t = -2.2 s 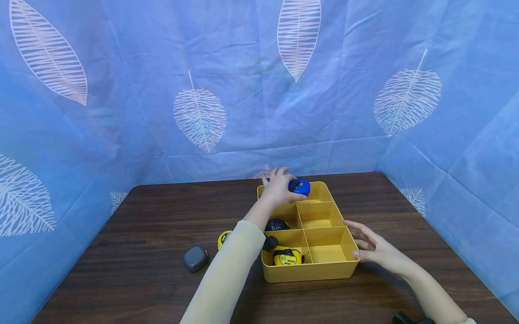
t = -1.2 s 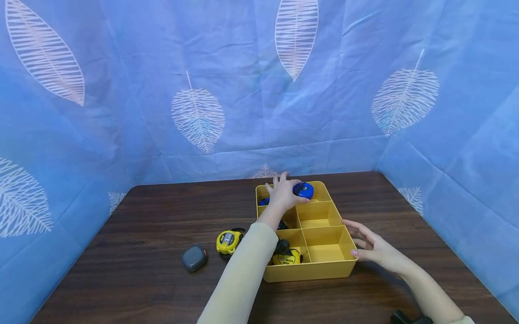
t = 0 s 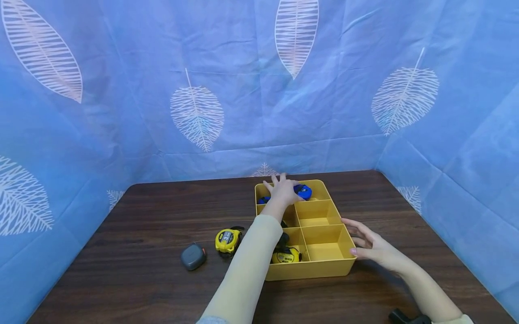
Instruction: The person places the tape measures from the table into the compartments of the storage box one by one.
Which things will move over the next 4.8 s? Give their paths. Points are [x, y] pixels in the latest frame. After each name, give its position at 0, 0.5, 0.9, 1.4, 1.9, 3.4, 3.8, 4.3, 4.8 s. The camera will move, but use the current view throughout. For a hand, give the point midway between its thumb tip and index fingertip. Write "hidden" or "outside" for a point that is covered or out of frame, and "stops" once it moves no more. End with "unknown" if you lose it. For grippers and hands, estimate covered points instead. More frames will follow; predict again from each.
left hand: [309, 190] [308, 191] [308, 192] [307, 194] [307, 194] [308, 183] [307, 179] stops

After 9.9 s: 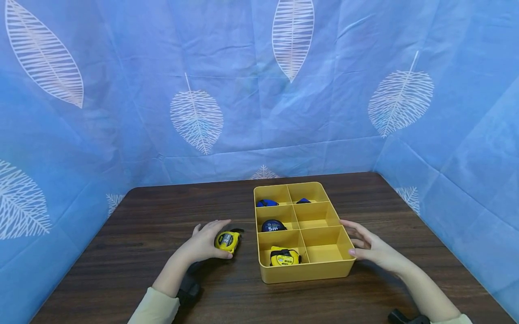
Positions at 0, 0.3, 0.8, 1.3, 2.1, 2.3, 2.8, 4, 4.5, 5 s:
yellow tape measure with round dark label: [227, 242] [227, 242] [228, 243] [228, 243] [227, 239] [226, 238] [226, 236] [227, 233] [228, 229] [231, 228]

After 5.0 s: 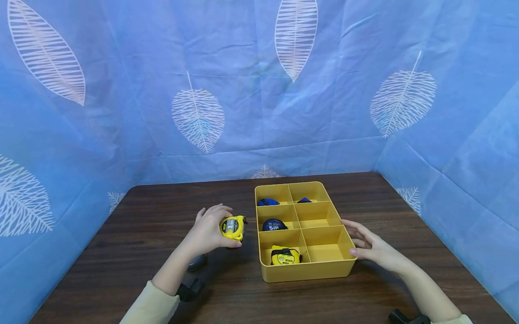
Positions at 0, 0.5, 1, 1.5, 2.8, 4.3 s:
yellow tape measure with round dark label: [232, 228] [238, 224] [248, 220] [257, 218] [289, 215] [306, 201]
left hand: [243, 230] [249, 227] [260, 225] [268, 222] [300, 219] [317, 203]

